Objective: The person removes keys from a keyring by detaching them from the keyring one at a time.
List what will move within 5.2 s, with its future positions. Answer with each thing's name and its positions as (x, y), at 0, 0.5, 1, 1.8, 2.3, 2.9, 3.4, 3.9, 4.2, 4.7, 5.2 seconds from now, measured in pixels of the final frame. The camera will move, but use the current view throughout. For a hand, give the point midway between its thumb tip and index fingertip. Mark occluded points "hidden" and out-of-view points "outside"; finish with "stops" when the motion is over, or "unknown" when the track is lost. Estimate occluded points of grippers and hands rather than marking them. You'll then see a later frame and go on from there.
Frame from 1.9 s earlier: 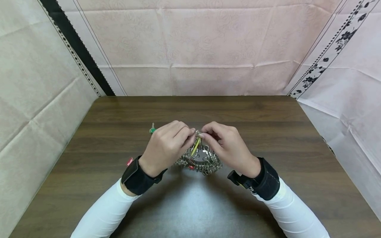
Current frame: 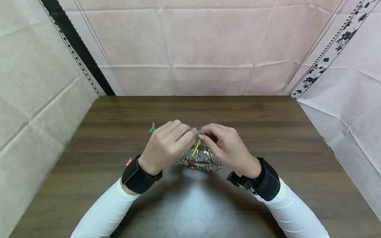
yellow key tag: (196, 147) (196, 147) (196, 145) (196, 145) (196, 148) (198, 146) (195, 145) (195, 145) (193, 145) (200, 140) (214, 131)
left hand: (193, 133) (189, 135) (191, 133) (191, 132) (191, 134) (190, 134) (190, 132) (190, 132) (188, 130) (186, 128) (184, 126)
right hand: (199, 138) (200, 138) (201, 138) (199, 136) (199, 138) (200, 138) (200, 138) (200, 138) (200, 138) (206, 133) (217, 124)

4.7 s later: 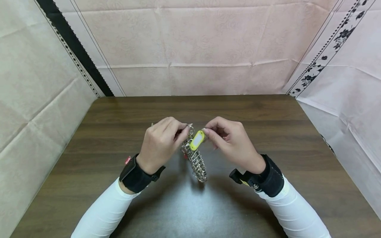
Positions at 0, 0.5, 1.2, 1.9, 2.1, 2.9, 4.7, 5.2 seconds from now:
large metal keyring holder with many small rings and a red-tagged key: (194, 157) (191, 156) (191, 157) (190, 157) (190, 157) (191, 157) (207, 156) (213, 153)
yellow key tag: (197, 140) (211, 131) (223, 126) (222, 130) (221, 131) (221, 135) hidden (220, 138)
left hand: (184, 128) (181, 126) (182, 126) (182, 126) (182, 127) (182, 127) (192, 132) (200, 144)
right hand: (203, 133) (215, 124) (222, 119) (222, 124) (221, 126) (221, 136) (206, 130) unknown

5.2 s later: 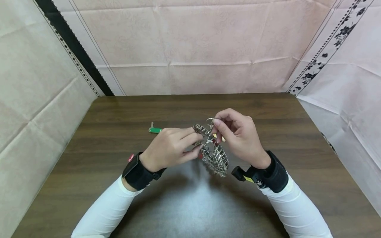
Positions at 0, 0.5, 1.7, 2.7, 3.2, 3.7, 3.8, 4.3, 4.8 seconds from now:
large metal keyring holder with many small rings and a red-tagged key: (212, 151) (213, 149) (205, 151) (208, 150) (209, 148) (201, 150) (197, 151) (193, 152) (190, 150)
left hand: (199, 142) (202, 146) (198, 138) (191, 129) (191, 129) (189, 129) (189, 129) (190, 129) (187, 126)

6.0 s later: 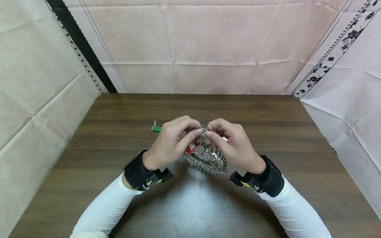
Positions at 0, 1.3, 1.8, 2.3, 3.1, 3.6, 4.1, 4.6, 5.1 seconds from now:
large metal keyring holder with many small rings and a red-tagged key: (205, 154) (202, 160) (201, 161) (203, 162) (203, 161) (200, 161) stops
left hand: (200, 133) (196, 134) (196, 135) (203, 139) (200, 136) (198, 136) (197, 141) (198, 134) (197, 131)

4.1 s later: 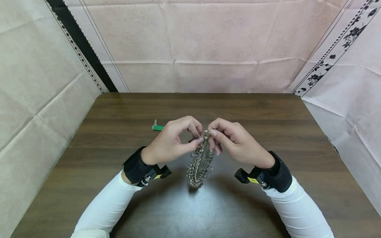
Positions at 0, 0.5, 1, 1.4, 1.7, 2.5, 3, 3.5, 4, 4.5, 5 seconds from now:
left hand: (197, 140) (198, 134) (197, 130) (198, 133) (199, 134) (199, 133) (197, 137) (193, 135) stops

